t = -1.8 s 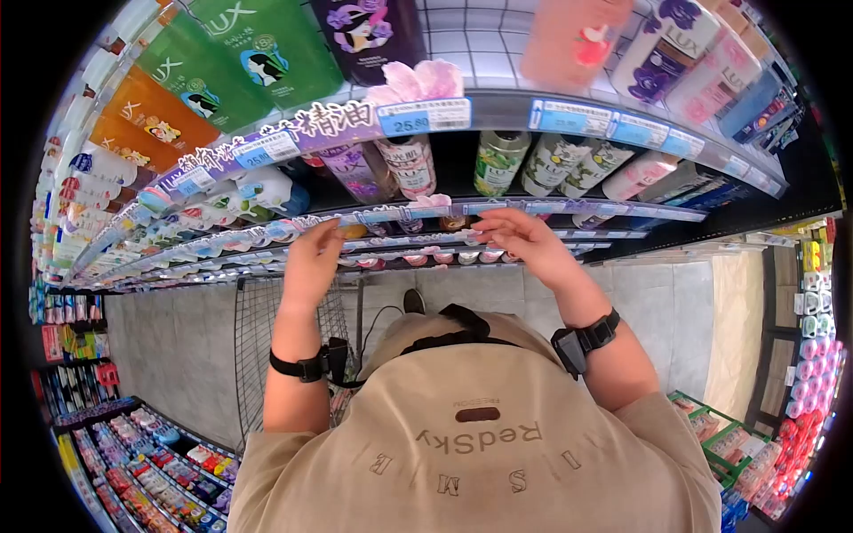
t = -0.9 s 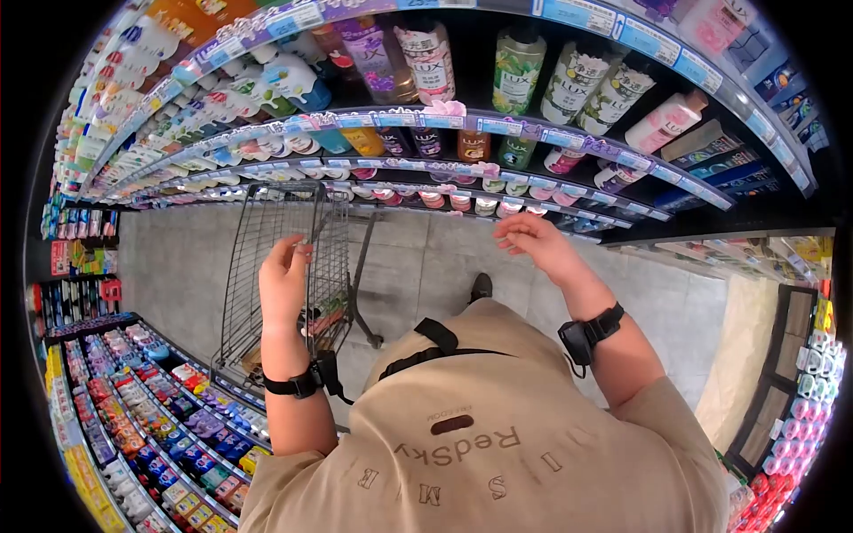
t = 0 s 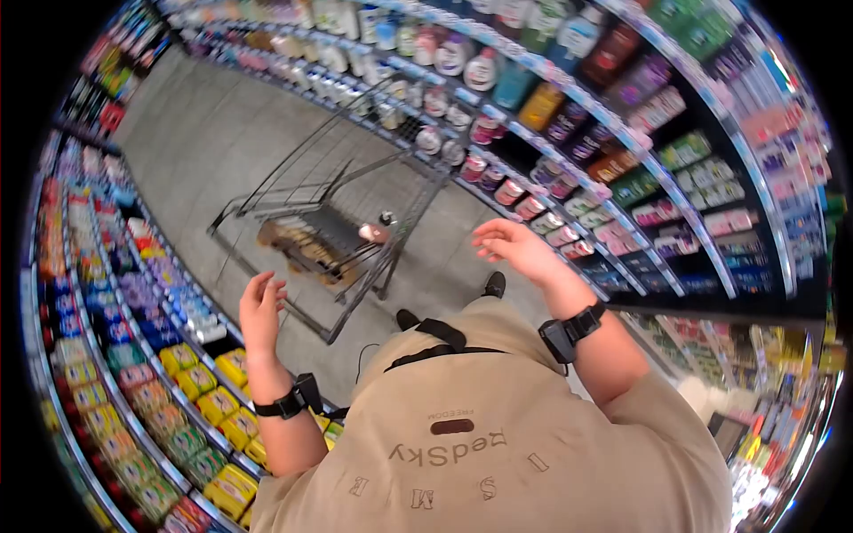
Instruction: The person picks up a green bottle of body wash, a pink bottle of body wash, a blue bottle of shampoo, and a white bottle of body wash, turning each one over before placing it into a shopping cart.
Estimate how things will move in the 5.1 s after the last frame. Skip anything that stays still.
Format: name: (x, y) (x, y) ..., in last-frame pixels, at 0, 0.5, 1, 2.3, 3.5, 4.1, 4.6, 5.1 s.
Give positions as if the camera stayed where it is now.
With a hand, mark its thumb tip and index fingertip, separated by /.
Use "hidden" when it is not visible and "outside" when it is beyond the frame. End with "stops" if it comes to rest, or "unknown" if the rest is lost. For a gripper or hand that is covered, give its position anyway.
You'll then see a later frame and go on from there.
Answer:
green LUX body wash bottle: (388, 219) (388, 219) (388, 219) (397, 205) (316, 227) (405, 229) (609, 184) (666, 186)
left hand: (270, 279)/(273, 269) (262, 314)/(264, 303) (283, 248)/(286, 243) (399, 206)/(398, 211) (261, 224)/(258, 203) (370, 190)/(346, 154) (612, 180)/(590, 122) (687, 194)/(672, 171)
right hand: (485, 239)/(475, 232) (417, 223)/(408, 220) (388, 165)/(382, 170) (388, 203)/(390, 211) (353, 198)/(346, 220) (415, 240)/(397, 241) (624, 204)/(593, 186) (664, 213)/(667, 191)

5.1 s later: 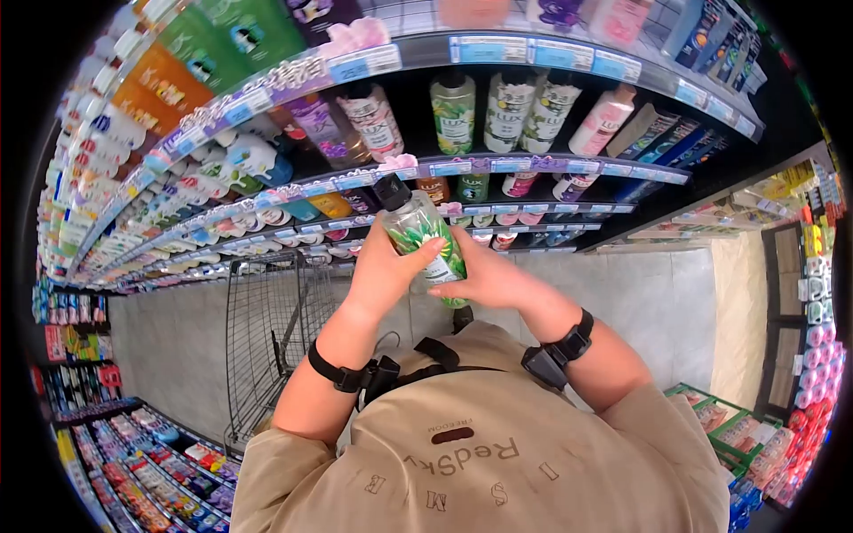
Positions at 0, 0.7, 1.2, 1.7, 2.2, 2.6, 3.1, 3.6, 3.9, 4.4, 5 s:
green LUX body wash bottle: (424, 237) (396, 145) (406, 132) (416, 133) (421, 115) stops
left hand: (441, 239)/(417, 210) (424, 154)/(385, 112) (433, 139)/(401, 102) (442, 140)/(404, 106) (446, 122)/(407, 89) (445, 120)/(407, 89) (439, 126)/(404, 97) (422, 210)/(410, 171) (361, 255)/(359, 234) (289, 342)/(283, 328) (276, 439)/(273, 433)
right hand: (434, 290)/(442, 227) (446, 218)/(442, 159) (437, 201)/(432, 149) (444, 206)/(433, 163) (459, 208)/(447, 167) (456, 198)/(456, 146) (461, 195)/(449, 155) (487, 239)/(468, 218) (478, 249)/(461, 236) (416, 256)/(403, 252) (312, 364)/(312, 359)

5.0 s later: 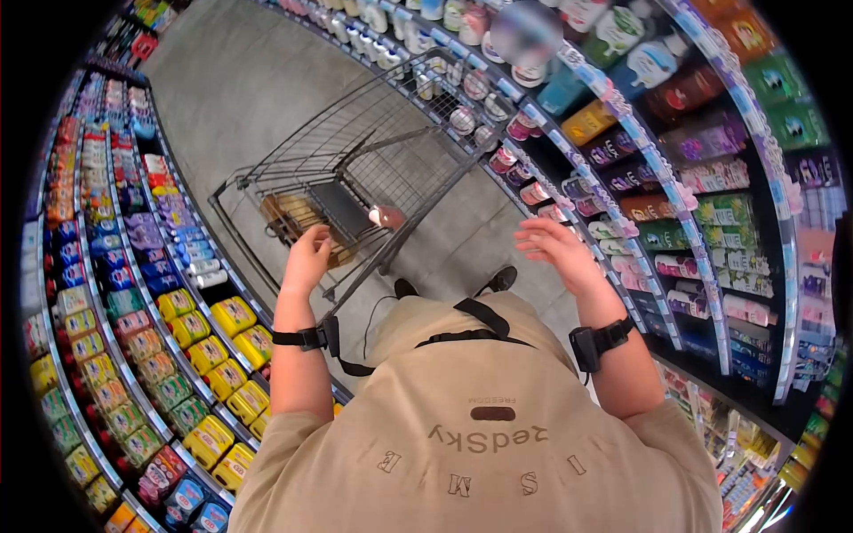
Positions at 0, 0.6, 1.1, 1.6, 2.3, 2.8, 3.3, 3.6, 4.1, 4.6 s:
pink LUX body wash pump bottle: (386, 217) (386, 217) (386, 217) (388, 219) (392, 223) (391, 217) (346, 225) (327, 234) (356, 246) (468, 238)
left hand: (329, 237)/(327, 225) (288, 267)/(289, 253) (318, 219)/(320, 212) (375, 202)/(366, 210) (385, 207)/(379, 209) (355, 201)/(354, 194) (278, 236)/(289, 214) (221, 255)/(244, 233) (230, 251)/(261, 232) (407, 164)/(446, 184)
right hand: (535, 231)/(522, 223) (399, 221)/(394, 216) (387, 156)/(384, 162) (396, 199)/(398, 204) (410, 194)/(412, 201) (401, 185)/(408, 191) (345, 166)/(342, 183) (337, 189)/(332, 205) (383, 272)/(375, 253) (517, 301)/(490, 259)

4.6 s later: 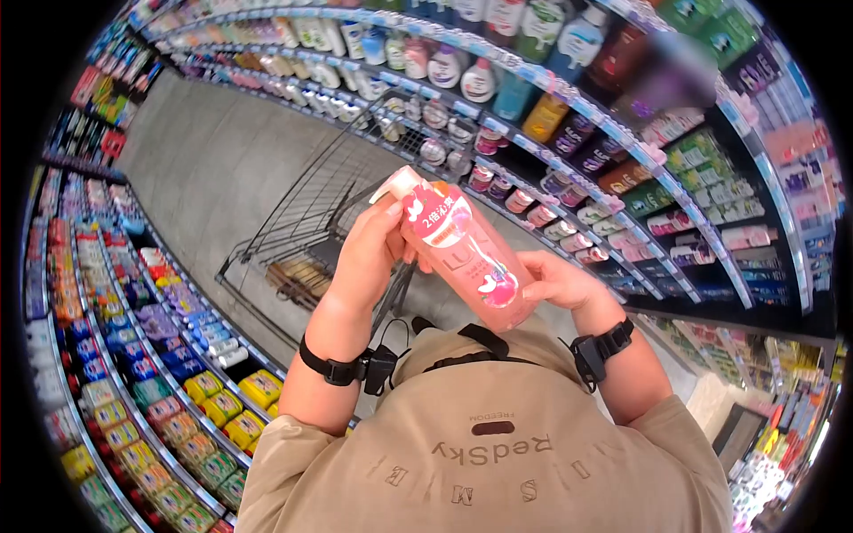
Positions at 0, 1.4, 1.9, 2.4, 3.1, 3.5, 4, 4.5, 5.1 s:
pink LUX body wash pump bottle: (464, 253) (613, 128) (606, 93) (603, 88) (613, 69) (616, 70) (615, 75) (618, 75) (617, 69)
left hand: (391, 196)/(428, 206) (649, 136)/(648, 101) (623, 95)/(638, 65) (622, 86)/(632, 58) (637, 61)/(634, 45) (639, 44)/(636, 32) (643, 42)/(639, 30) (645, 53)/(636, 28) (468, 165)/(455, 143)
right hand: (521, 292)/(488, 264) (648, 155)/(637, 122) (639, 119)/(641, 91) (632, 108)/(645, 85) (631, 116)/(635, 90) (663, 173)/(662, 144) (717, 225)/(708, 201) (728, 225)/(714, 201) (682, 201)/(666, 184)

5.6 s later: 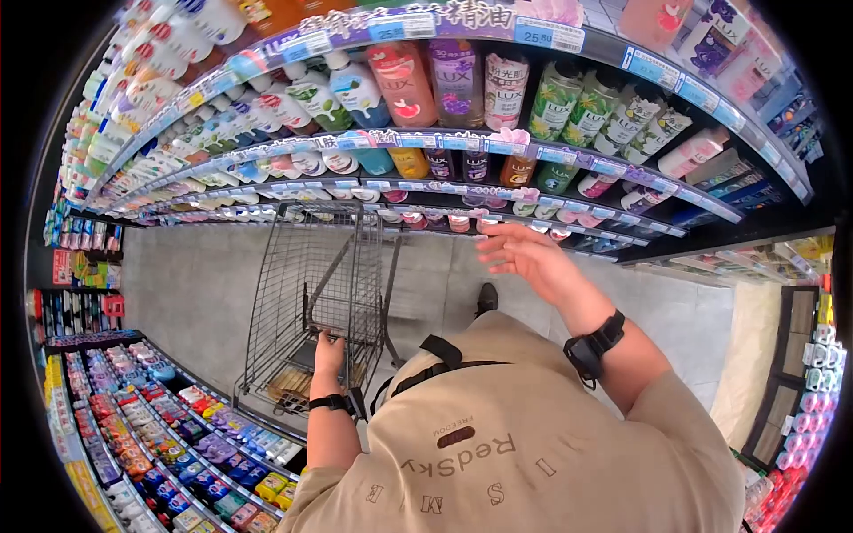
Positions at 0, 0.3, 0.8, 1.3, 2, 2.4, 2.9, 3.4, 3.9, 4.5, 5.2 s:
metal wire shopping cart: (313, 306) (314, 310) (321, 306) (333, 307) (355, 310) (367, 315) (391, 312) (394, 308) (396, 302) (399, 303) (403, 298)
left hand: (342, 336)/(327, 327) (352, 364)/(341, 353) (360, 380)/(355, 366) (375, 385)/(370, 370) (421, 403)/(402, 385) (444, 404)/(421, 392) (475, 412)/(454, 398) (481, 418)/(463, 405) (480, 410)/(467, 401) (486, 410)/(474, 397) (483, 406)/(477, 386)
right hand: (510, 241)/(486, 228) (490, 320)/(472, 305) (520, 420)/(511, 400) (536, 443)/(525, 424) (668, 461)/(666, 447) (691, 470)/(692, 458) (709, 472)/(710, 459) (703, 465)/(703, 453) (700, 460)/(699, 448) (692, 455)/(689, 443) (692, 417)/(687, 405)

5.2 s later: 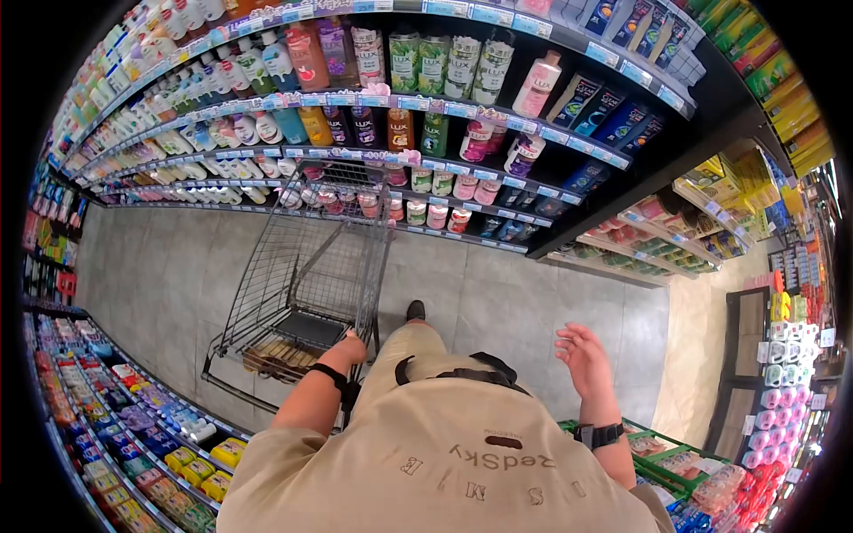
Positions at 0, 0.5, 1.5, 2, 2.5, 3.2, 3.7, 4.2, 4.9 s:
white-label LUX body wash bottle with black pump: (461, 67) (461, 67) (461, 67) (461, 67) (456, 70) (468, 72) (471, 71) (466, 71) (483, 163)
left hand: (358, 351)/(355, 333) (354, 261)/(354, 261) (417, 136)/(421, 122) (432, 68)/(441, 49) (464, 50)/(459, 46) (462, 51)/(468, 37) (465, 53)/(473, 33) (476, 57)/(471, 37) (486, 113)/(472, 101)
right hand: (580, 335)/(570, 322) (569, 256)/(559, 245) (582, 156)/(569, 147) (518, 85)/(504, 59) (494, 54)/(492, 31) (488, 68)/(481, 42) (486, 74)/(477, 44) (504, 79)/(488, 43) (521, 169)/(483, 151)

